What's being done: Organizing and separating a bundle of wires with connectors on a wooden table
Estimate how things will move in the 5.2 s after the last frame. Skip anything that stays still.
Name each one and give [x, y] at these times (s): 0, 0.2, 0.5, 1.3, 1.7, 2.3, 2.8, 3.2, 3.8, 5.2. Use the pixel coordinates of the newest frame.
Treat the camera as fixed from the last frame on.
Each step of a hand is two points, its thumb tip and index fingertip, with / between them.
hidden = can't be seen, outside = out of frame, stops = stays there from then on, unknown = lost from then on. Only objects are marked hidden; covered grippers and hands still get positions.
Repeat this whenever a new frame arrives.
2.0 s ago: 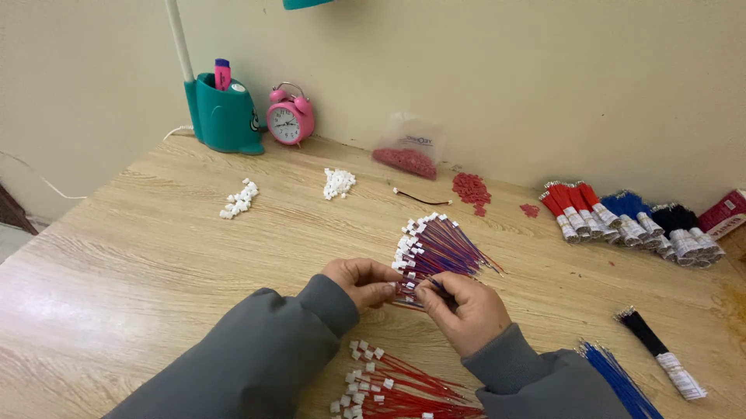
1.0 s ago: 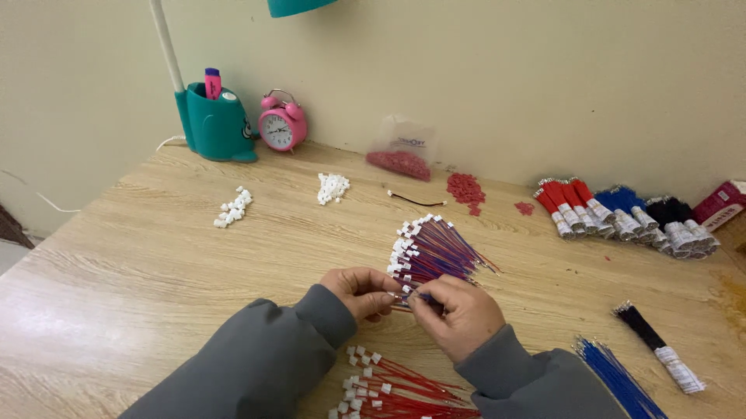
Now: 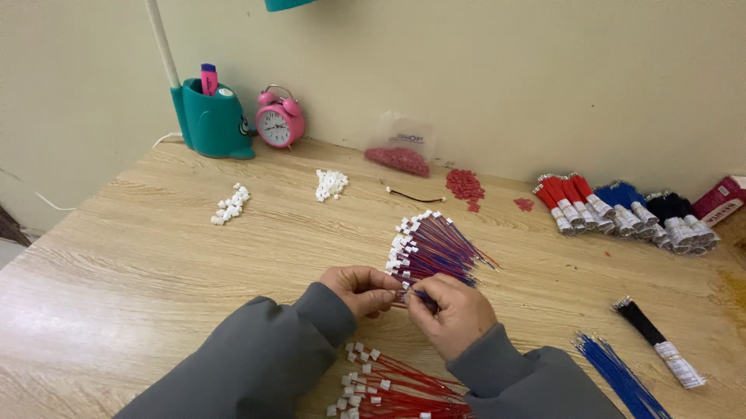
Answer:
left hand: [390, 295]/[395, 286] [388, 297]/[397, 285] [398, 298]/[400, 285] [374, 366]/[375, 363] [370, 362]/[383, 359] [375, 357]/[385, 356] [387, 303]/[395, 290] [389, 308]/[397, 296] [389, 297]/[391, 293] [386, 296]/[394, 284]

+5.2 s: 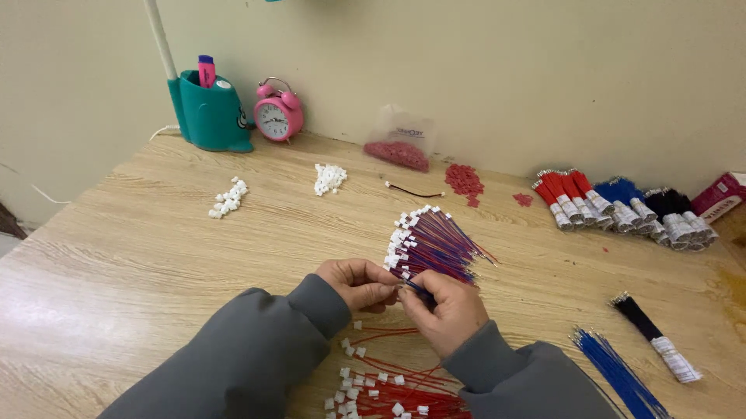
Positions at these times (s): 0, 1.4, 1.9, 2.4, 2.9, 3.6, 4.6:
small bunch of blue wires: [422, 293] [425, 289] [422, 296] [422, 297] [422, 299] [438, 268] [410, 295]
red wire with white connector: [399, 294] [397, 310] [395, 296] [395, 295] [396, 297] [404, 301] hidden
red wire with white connector: hidden hidden hidden hidden hidden [394, 343] [390, 298]
left hand: [385, 291]/[393, 280] [379, 306]/[379, 297] [382, 290]/[386, 281] [380, 290]/[385, 280] [386, 291]/[387, 282] [356, 332]/[364, 304] [379, 296]/[387, 288]
right hand: [403, 291]/[405, 296] [408, 294]/[407, 287] [404, 295]/[405, 297] [404, 297]/[407, 299] [406, 298]/[407, 300] [436, 267]/[426, 264] [402, 300]/[401, 299]

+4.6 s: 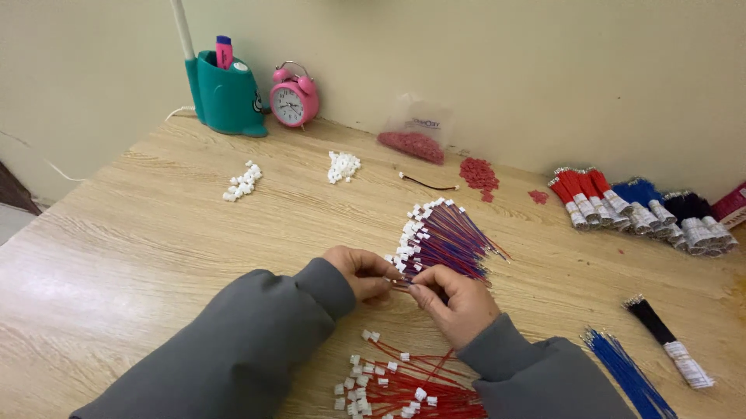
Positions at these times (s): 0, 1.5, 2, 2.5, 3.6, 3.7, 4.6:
small bunch of blue wires: [422, 285] [430, 285] [428, 285] [432, 279] [451, 307] [451, 300] [432, 278]
red wire with white connector: hidden hidden hidden hidden [436, 307] [436, 302] [420, 291]
left hand: [390, 285]/[398, 278] [399, 281]/[403, 257] [403, 281]/[408, 256] [406, 279]/[404, 248] [422, 290]/[429, 278] [423, 291]/[430, 280] [399, 281]/[407, 271]
right hand: [414, 289]/[413, 289] [421, 286]/[423, 291] [419, 284]/[419, 288] [423, 278]/[420, 280] [446, 313]/[454, 314] [445, 304]/[456, 309] [428, 284]/[428, 271]

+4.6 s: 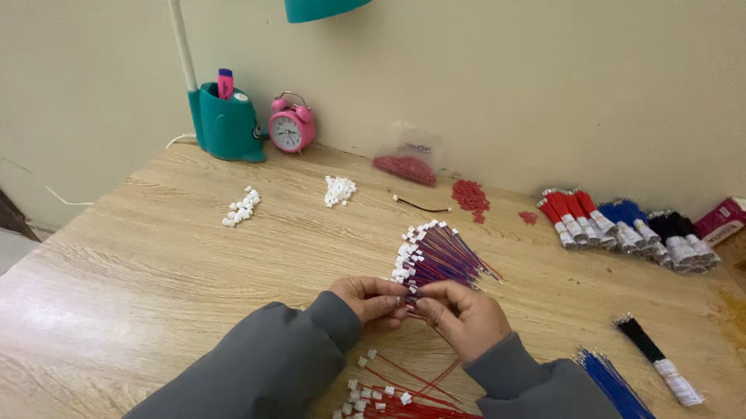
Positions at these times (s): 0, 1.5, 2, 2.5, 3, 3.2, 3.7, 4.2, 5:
thick bunch of blue wires: [614, 384] [614, 384] [614, 384] [614, 384] [614, 384] [618, 381] [616, 383] [651, 349] [686, 354]
left hand: [395, 302]/[402, 292] [392, 300]/[401, 289] [394, 302]/[401, 292] [392, 289]/[394, 278] [378, 290]/[385, 276] [379, 295]/[388, 283] [382, 298]/[390, 287] stops
right hand: [422, 305]/[422, 292] [419, 303]/[421, 309] [416, 309]/[414, 313] [511, 293]/[505, 287] [583, 391]/[624, 363] [581, 395]/[625, 379] [598, 375]/[619, 384] [640, 350]/[633, 347] [655, 345]/[659, 357]

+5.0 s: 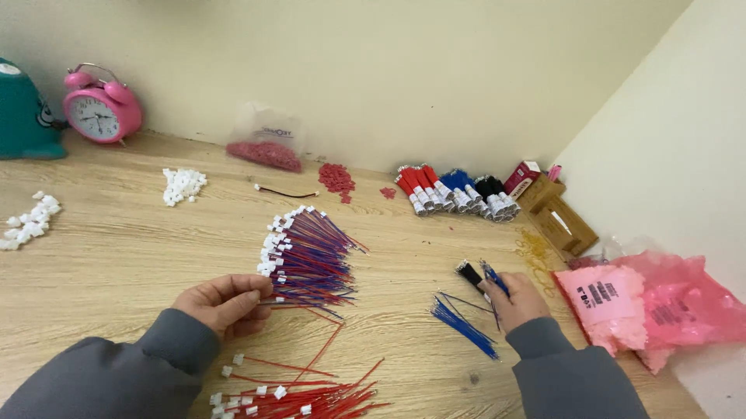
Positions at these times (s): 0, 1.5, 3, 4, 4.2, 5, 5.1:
thick bunch of blue wires: [499, 284] [314, 333] [304, 297] [314, 293] [313, 294] [310, 296] [319, 285]
left hand: [256, 297]/[265, 285] [278, 299]/[288, 293] [282, 299]/[286, 304] [273, 302]/[283, 288] [277, 299]/[283, 291] stops
right hand: [485, 283]/[489, 291] [312, 360]/[308, 336] [301, 303]/[303, 302] [299, 298]/[300, 291] [298, 299]/[300, 296] [294, 299]/[299, 301] [303, 287]/[307, 293]

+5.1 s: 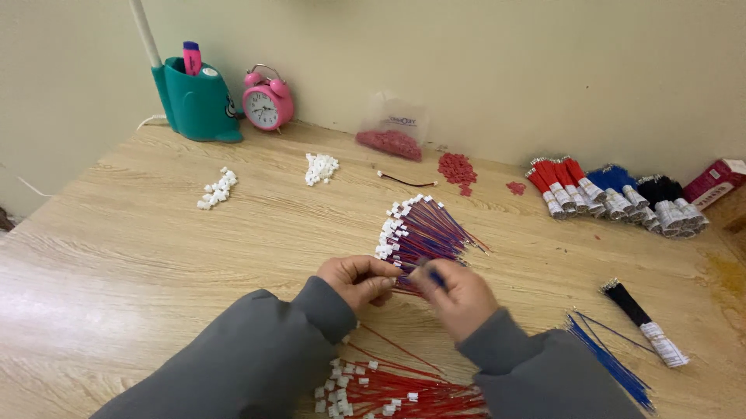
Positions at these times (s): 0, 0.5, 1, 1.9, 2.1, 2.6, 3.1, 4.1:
thick bunch of blue wires: [435, 276] [446, 265] [429, 290] [432, 287] [437, 285] [430, 288] stops
red wire with white connector: [399, 348] [399, 348] [408, 335] [406, 302] [401, 292] [397, 285] stops
left hand: [389, 281]/[396, 275] [379, 283]/[385, 259] [376, 313]/[377, 302] [389, 291]/[388, 290] [380, 287]/[385, 273] [379, 277]/[389, 273] stops
right hand: [414, 275]/[417, 282] [433, 267]/[436, 266] [406, 292]/[405, 295] [407, 292]/[411, 301] [412, 291]/[413, 296] [408, 287]/[412, 286] stops

